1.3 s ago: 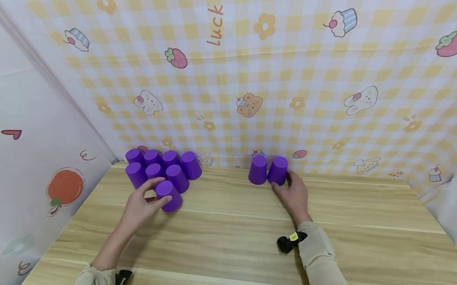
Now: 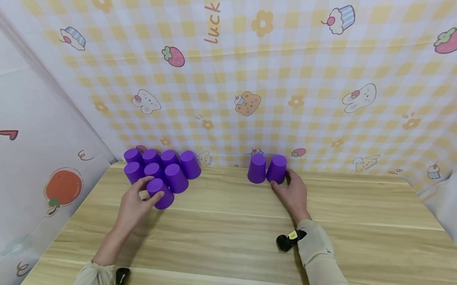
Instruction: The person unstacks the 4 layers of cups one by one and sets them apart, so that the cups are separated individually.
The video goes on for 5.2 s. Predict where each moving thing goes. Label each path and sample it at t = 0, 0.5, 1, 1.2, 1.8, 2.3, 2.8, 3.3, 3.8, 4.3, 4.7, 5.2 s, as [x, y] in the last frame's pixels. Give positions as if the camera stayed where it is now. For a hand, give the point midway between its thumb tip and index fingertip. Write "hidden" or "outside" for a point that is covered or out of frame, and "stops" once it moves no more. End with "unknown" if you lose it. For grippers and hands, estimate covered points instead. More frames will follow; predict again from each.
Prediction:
purple plastic cup: [257, 169] [257, 169] [257, 169] [257, 169] [257, 169] [257, 169] [257, 168] [257, 168] [256, 168] [249, 169] [247, 170] [243, 171]
left hand: [154, 187] [146, 185] [146, 172] [162, 169] [221, 161] [251, 157] [260, 159] [260, 161] [259, 161] [250, 162] [248, 162] [244, 166]

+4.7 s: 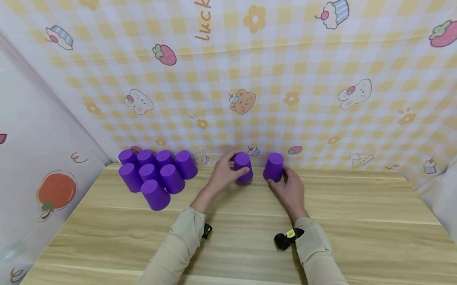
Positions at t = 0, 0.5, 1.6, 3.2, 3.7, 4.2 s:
purple plastic cup: [243, 169] [239, 170] [225, 181] [195, 200] [172, 210] [159, 214]
left hand: [244, 161] [240, 165] [226, 175] [195, 194] [170, 203] [155, 208]

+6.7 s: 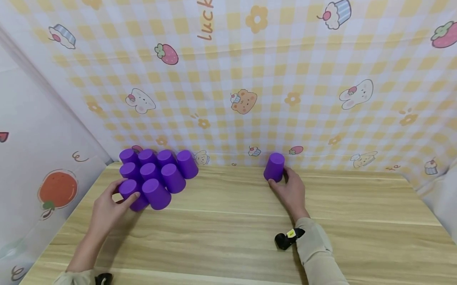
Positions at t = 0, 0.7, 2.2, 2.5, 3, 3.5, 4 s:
purple plastic cup: [274, 167] [275, 167] [244, 165] [228, 170] [200, 177] [190, 180] [190, 181]

